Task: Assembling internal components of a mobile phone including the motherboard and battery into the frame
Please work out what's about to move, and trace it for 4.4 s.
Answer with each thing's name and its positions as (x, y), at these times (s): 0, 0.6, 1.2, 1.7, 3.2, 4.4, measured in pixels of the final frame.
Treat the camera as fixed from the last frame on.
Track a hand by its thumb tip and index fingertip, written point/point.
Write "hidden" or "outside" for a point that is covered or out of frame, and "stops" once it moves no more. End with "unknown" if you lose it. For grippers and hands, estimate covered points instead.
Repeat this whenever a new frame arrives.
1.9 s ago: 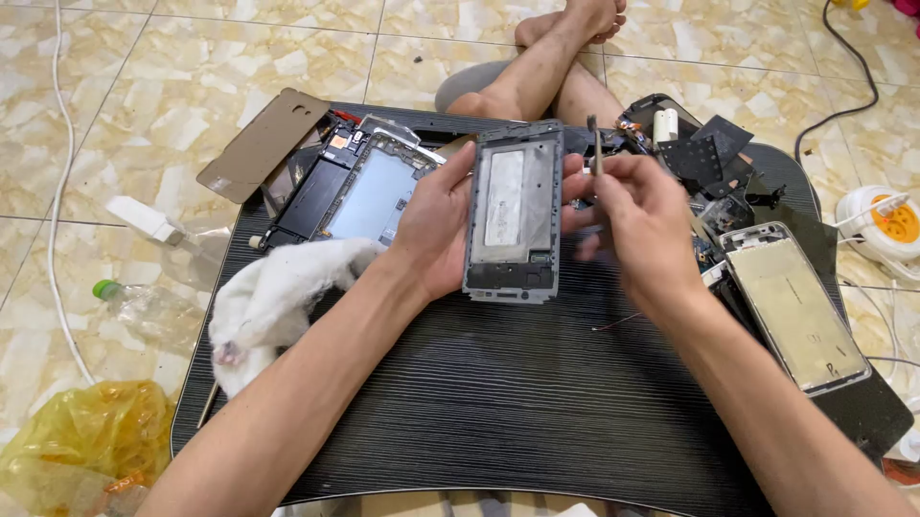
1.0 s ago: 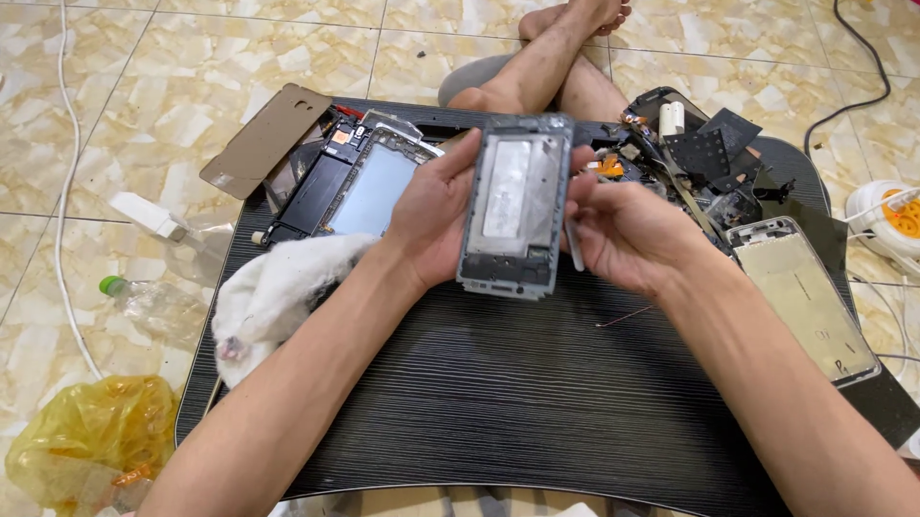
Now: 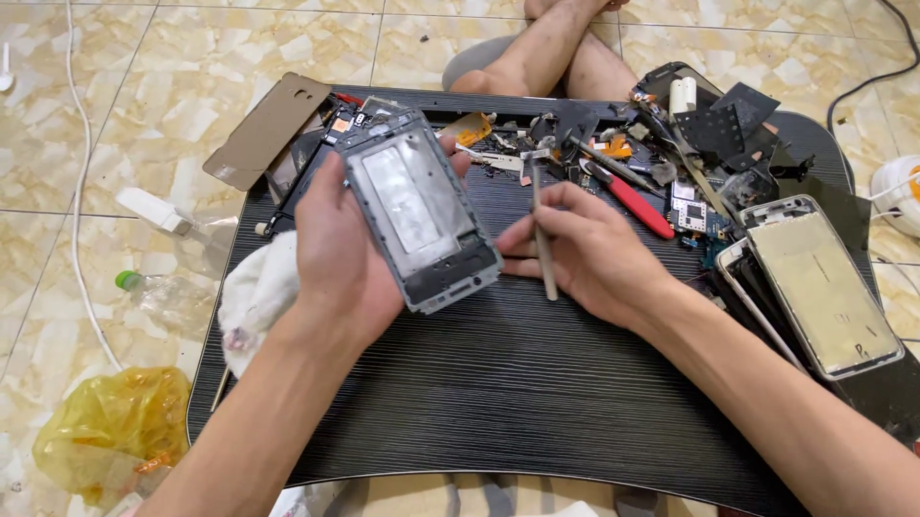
gray phone midframe: (418, 210) (410, 207) (477, 233) (499, 211) (507, 221) (503, 222)
metal tweezers: (542, 230) (505, 189) (594, 140) (546, 179) (538, 201) (520, 222)
left hand: (337, 146)/(436, 130) (346, 139)/(421, 129) (428, 159)/(502, 165) (483, 127)/(510, 143) (485, 141)/(536, 162) (482, 142)/(539, 162)
right hand: (532, 209)/(537, 217) (496, 171)/(500, 170) (590, 132)/(597, 130) (571, 184)/(558, 183) (571, 206)/(552, 205) (544, 215)/(529, 225)

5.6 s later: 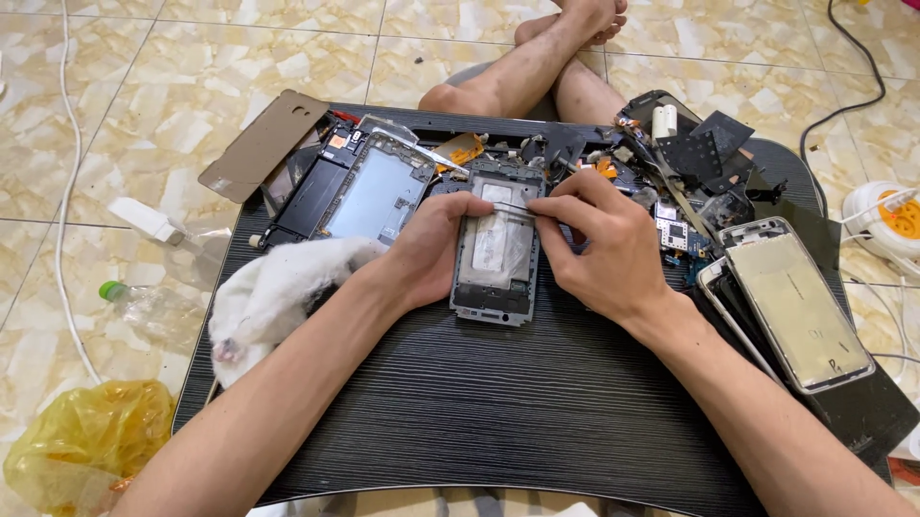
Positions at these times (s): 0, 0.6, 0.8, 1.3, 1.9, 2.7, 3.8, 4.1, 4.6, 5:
metal tweezers: (523, 211) (524, 218) (522, 235) (513, 241) (531, 220) (521, 247) (501, 228) (497, 205) (509, 204) (502, 213)
left hand: (499, 207)/(519, 200) (484, 167)/(529, 191) (490, 169)/(533, 196) (484, 170)/(529, 188) (483, 162)/(532, 189) (447, 160)/(514, 168) (459, 164)/(517, 183) (462, 174)/(514, 191) stops
right hand: (544, 213)/(530, 209) (551, 216)/(529, 218) (548, 230)/(529, 235) (542, 237)/(516, 242) (565, 224)/(537, 224) (551, 254)/(518, 244) (520, 237)/(498, 227) (520, 228)/(498, 215) (530, 220)/(510, 211) (531, 221)/(511, 223)

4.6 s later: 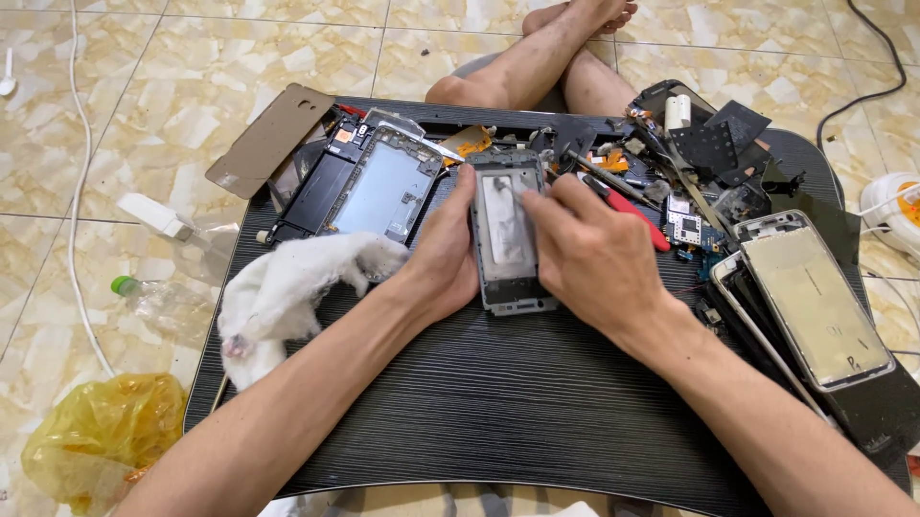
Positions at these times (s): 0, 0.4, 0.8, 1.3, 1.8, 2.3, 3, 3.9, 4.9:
metal tweezers: (517, 197) (511, 207) (518, 210) (532, 189) (523, 226) (524, 185) (542, 192) (535, 207) (533, 220)
left hand: (470, 166)/(522, 181) (474, 165)/(522, 184) (485, 164)/(532, 183) (486, 164)/(530, 181) (487, 157)/(543, 175) (484, 159)/(528, 173) (484, 158)/(531, 175) (518, 181)/(519, 179) (522, 211)/(520, 177)
right hand: (539, 213)/(519, 204) (540, 214)/(520, 217) (547, 207)/(527, 216) (565, 190)/(541, 197) (557, 221)/(529, 230) (563, 184)/(538, 190) (580, 198)/(545, 198) (563, 210)/(547, 204) (553, 221)/(535, 211)

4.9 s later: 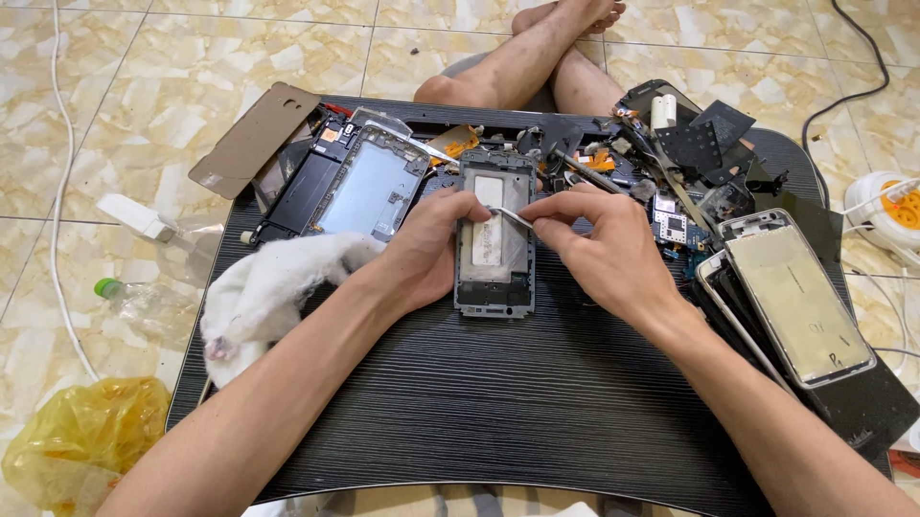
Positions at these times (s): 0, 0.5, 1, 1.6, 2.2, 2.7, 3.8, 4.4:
gray phone midframe: (496, 234) (496, 233) (496, 234) (498, 240) (496, 238) (488, 222) (484, 197) (484, 202)
metal tweezers: (519, 220) (518, 218) (518, 209) (517, 207) (512, 184) (504, 223) stops
left hand: (507, 211)/(506, 177) (503, 208)/(500, 185) (501, 204)/(499, 185) (470, 161)/(517, 178) (475, 160)/(517, 176) (457, 147)/(512, 153) (452, 143)/(505, 145) (490, 191)/(505, 161)
right hand: (539, 220)/(520, 211) (537, 221)/(519, 214) (548, 212)/(529, 206) (547, 209)/(527, 212) (552, 189)/(523, 190) (541, 219)/(507, 225) (554, 227)/(521, 228) (554, 227)/(525, 224)

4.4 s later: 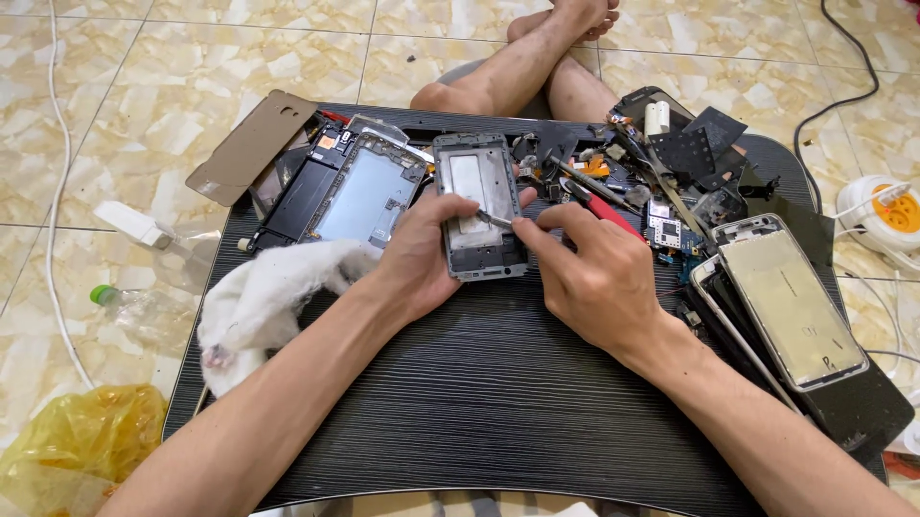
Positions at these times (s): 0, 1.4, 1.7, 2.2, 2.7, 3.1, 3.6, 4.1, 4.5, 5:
metal tweezers: (505, 223) (491, 237) (495, 236) (508, 216) (509, 221) (500, 221) (502, 219) (514, 215) (515, 208) (507, 219)
left hand: (485, 196)/(500, 167) (449, 159)/(502, 159) (458, 163)/(491, 164) (467, 167)/(497, 172) (491, 202)/(492, 171) (487, 197)/(492, 172) (463, 168)/(507, 162) (446, 161)/(496, 150) (445, 164)/(498, 154) (496, 217)/(497, 166)
right hand: (548, 231)/(520, 228) (518, 237)/(502, 242) (528, 235)/(507, 243) (537, 216)/(513, 224) (534, 220)/(516, 225) (526, 221)/(507, 224) (527, 219)/(508, 225) (538, 215)/(522, 222) (540, 206)/(521, 211) (538, 222)/(517, 221)

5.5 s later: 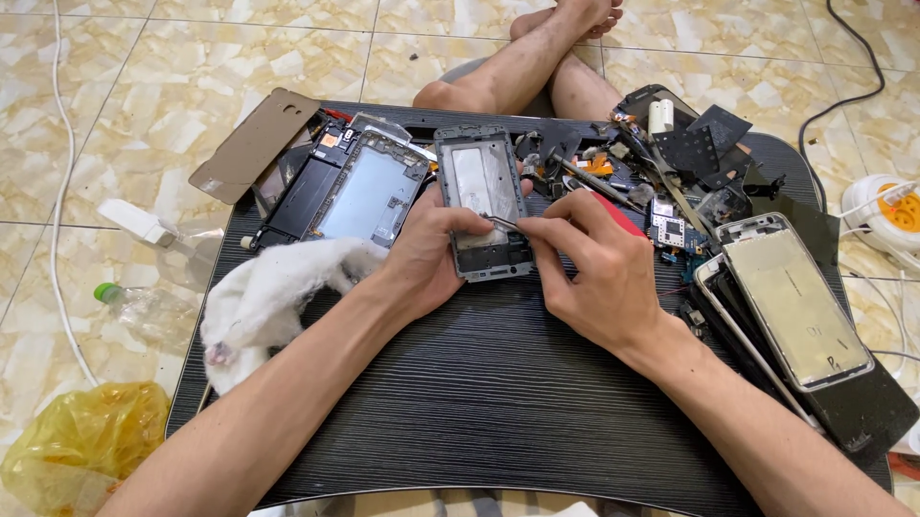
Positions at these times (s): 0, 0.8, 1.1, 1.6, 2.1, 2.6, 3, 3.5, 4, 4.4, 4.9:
gray phone midframe: (483, 203) (480, 202) (480, 204) (486, 210) (495, 218) (498, 228) (497, 227) (495, 218) (493, 215) stops
metal tweezers: (510, 224) (510, 215) (500, 236) (494, 238) (504, 229) (521, 186) (511, 182) (516, 200) (520, 185) (515, 197) (512, 214)
left hand: (497, 224)/(500, 169) (464, 186)/(498, 161) (430, 159)/(500, 154) (431, 158)/(507, 160) (439, 149)/(526, 174) (451, 150)/(523, 179) (460, 159)/(524, 187) (463, 159)/(511, 178) (456, 160)/(506, 176) (453, 155)/(505, 168) (457, 165)/(515, 166)
right hand: (536, 227)/(520, 228) (544, 223)/(523, 223) (531, 238)/(513, 244) (527, 238)/(509, 248) (537, 226)/(514, 233) (550, 192)/(528, 192) (541, 190)/(517, 190) (545, 205)/(524, 208) (548, 193)/(528, 191) (549, 201)/(522, 199) (544, 225)/(516, 220)

